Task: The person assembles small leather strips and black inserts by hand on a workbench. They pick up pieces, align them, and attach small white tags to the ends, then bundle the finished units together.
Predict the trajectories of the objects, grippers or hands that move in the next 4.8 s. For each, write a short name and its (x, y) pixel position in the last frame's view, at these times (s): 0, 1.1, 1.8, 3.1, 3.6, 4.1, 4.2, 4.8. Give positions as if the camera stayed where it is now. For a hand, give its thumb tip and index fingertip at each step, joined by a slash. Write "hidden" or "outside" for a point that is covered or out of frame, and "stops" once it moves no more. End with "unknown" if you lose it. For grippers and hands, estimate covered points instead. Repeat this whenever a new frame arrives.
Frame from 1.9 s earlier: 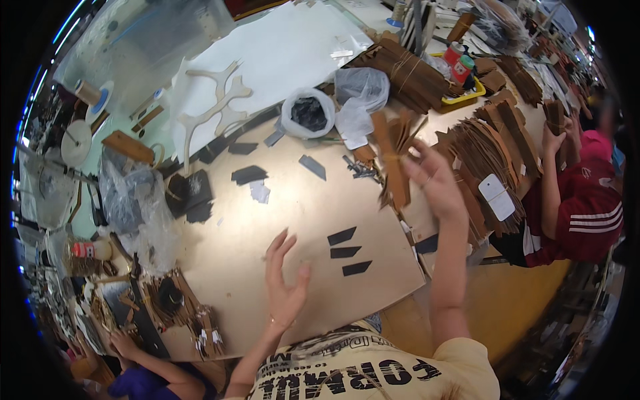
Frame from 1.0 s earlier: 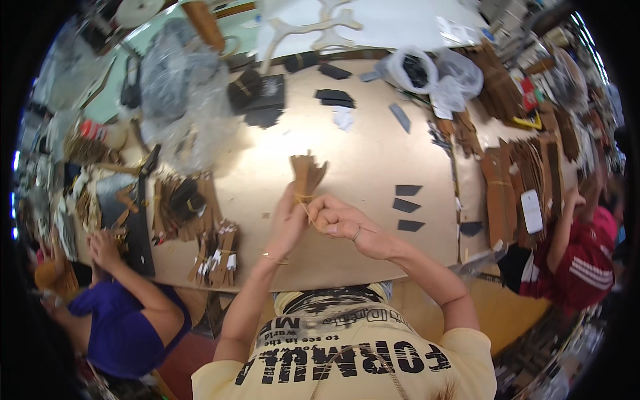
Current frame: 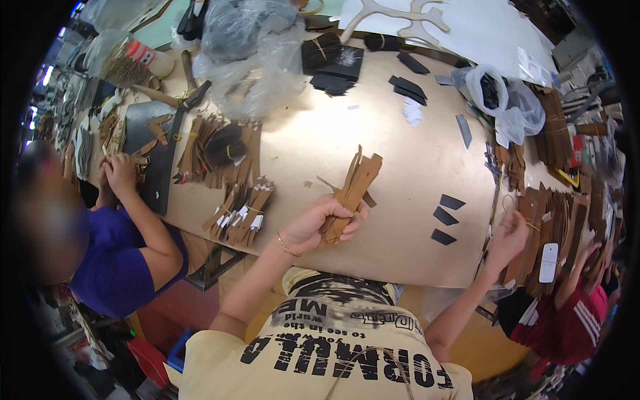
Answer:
bundle of brown leather strips: (350, 195) (360, 204) (342, 197) (304, 203) (324, 204) (302, 213) (280, 214) (286, 205)
brown leather strip: hidden hidden hidden hidden (344, 197) (348, 201) (350, 207) (360, 199)
brown leather strip: hidden hidden hidden hidden hidden (328, 213) (307, 212) (313, 199)
left hand: (348, 214)/(362, 208) (365, 237)/(367, 207) (341, 185)/(362, 183) (319, 197)/(322, 186) (344, 199)/(346, 189) (322, 209)/(317, 198) (304, 208)/(297, 197) (307, 195)/(303, 183)
right hand: (507, 211)/(512, 210) (346, 205)/(355, 180) (364, 223)/(369, 214) (385, 175)/(391, 170) (363, 207)/(367, 196) (359, 216)/(363, 210) (362, 213)/(365, 211) (388, 183)/(394, 181)

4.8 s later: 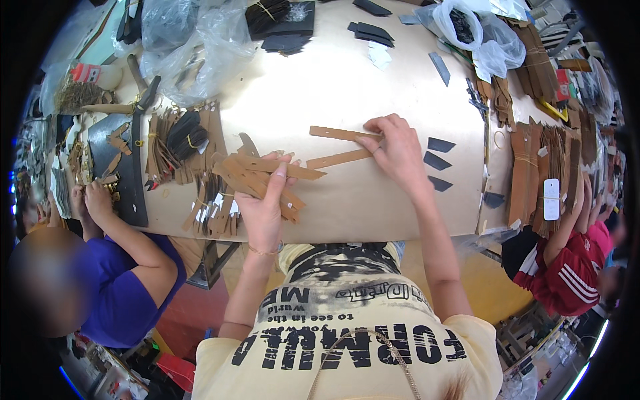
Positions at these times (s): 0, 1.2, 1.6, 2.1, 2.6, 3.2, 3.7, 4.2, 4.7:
bundle of brown leather strips: (260, 182) (289, 169) (256, 156) (262, 158) (264, 169) (276, 157) (282, 156) (280, 155) (287, 135)
brown leather strip: (345, 134) (345, 134) (342, 97) (348, 106) stops
brown leather strip: (340, 158) (345, 121) (345, 121) (345, 121) (343, 126) (349, 122) stops
brown leather strip: (288, 169) (309, 156) (348, 136) stops
left hand: (280, 166)/(273, 154) (309, 160)/(307, 142) (274, 138)/(270, 125) (281, 145)/(281, 131) (282, 159)/(281, 144) (290, 144)/(296, 133) (286, 139)/(301, 132) (267, 141)/(296, 126) (286, 134)/(306, 118)
right hand: (367, 136)/(373, 132) (352, 156)/(349, 145) (366, 102)/(367, 101) (357, 118)/(359, 110) (341, 134)/(344, 128) (369, 85)/(370, 75) (375, 57)/(378, 51) (384, 62)/(386, 59) (308, 166)/(322, 151)

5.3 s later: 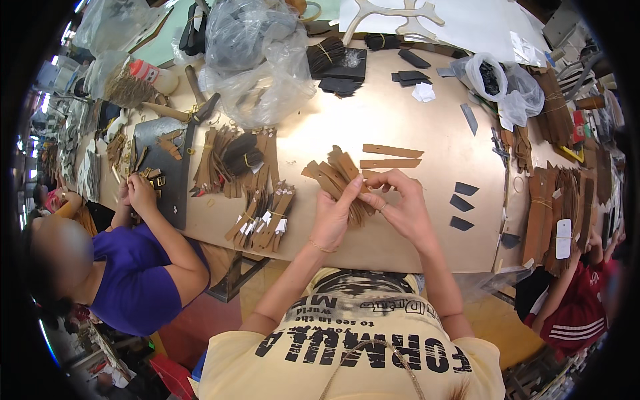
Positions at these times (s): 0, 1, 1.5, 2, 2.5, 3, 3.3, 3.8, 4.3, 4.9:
bundle of brown leather strips: (340, 182) (332, 185) (302, 185) (333, 192) (342, 200) (292, 196) (322, 201) (309, 191) (318, 181) (332, 171)
brown leather strip: hidden (360, 182) (381, 194) (387, 193) stops
brown leather strip: hidden hidden hidden hidden (359, 184) (381, 215) (379, 219) (367, 217) (381, 135) (387, 139)
left hand: (357, 180)/(362, 175) (338, 175)/(339, 168) (310, 172)/(310, 169) (342, 180)/(350, 178) (356, 197)/(356, 190) (297, 185)/(296, 175) (332, 191)/(333, 183) (314, 178)/(314, 169) (321, 170)/(318, 157) (349, 157)/(347, 155)
right hand: (364, 194)/(370, 184) (369, 187)/(370, 187) (394, 198)/(397, 198) (398, 192)/(403, 190) (373, 212)/(373, 204) (401, 235)/(409, 221) (393, 231)/(402, 224) (386, 226)/(389, 224) (398, 130)/(399, 132) (392, 149)/(374, 161)

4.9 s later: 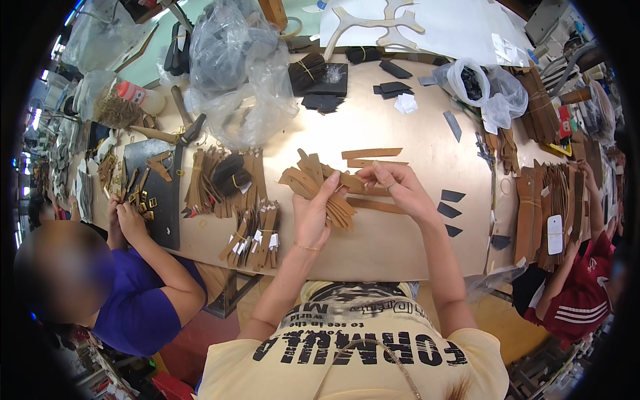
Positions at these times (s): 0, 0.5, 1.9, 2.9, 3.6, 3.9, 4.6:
bundle of brown leather strips: (318, 188) (316, 199) (310, 212) (317, 205) (296, 210) stops
brown leather strip: (345, 179) (352, 188) (359, 220) (372, 136) stops
brown leather strip: hidden hidden hidden (319, 202) (374, 120) (360, 131) (370, 127)
left hand: (334, 174)/(332, 171) (330, 185)/(328, 178) (329, 202)/(325, 194) (318, 201)/(327, 177) (296, 201)/(298, 186) (298, 199)/(301, 184) (298, 201)/(303, 186)
right hand: (375, 163)/(360, 175) (368, 199)/(363, 188) (376, 222)/(382, 216) (340, 219)/(343, 205) (388, 120)/(389, 118) (370, 135)/(371, 133) (385, 160)/(386, 154)

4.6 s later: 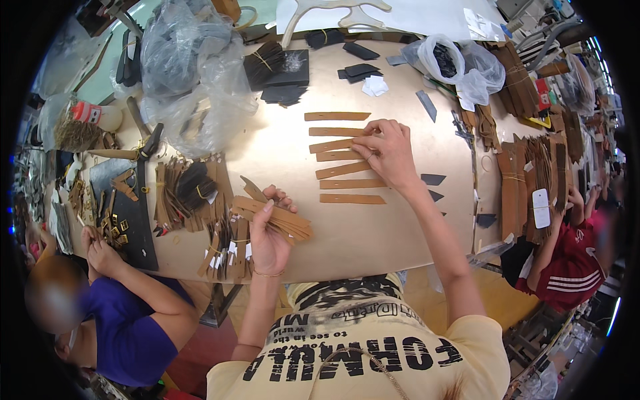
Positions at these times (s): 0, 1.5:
bundle of brown leather strips: (271, 216) (303, 242)
left hand: (268, 206)/(272, 188) (322, 245)/(319, 231)
right hand: (357, 148)/(357, 142) (338, 244)/(340, 239)

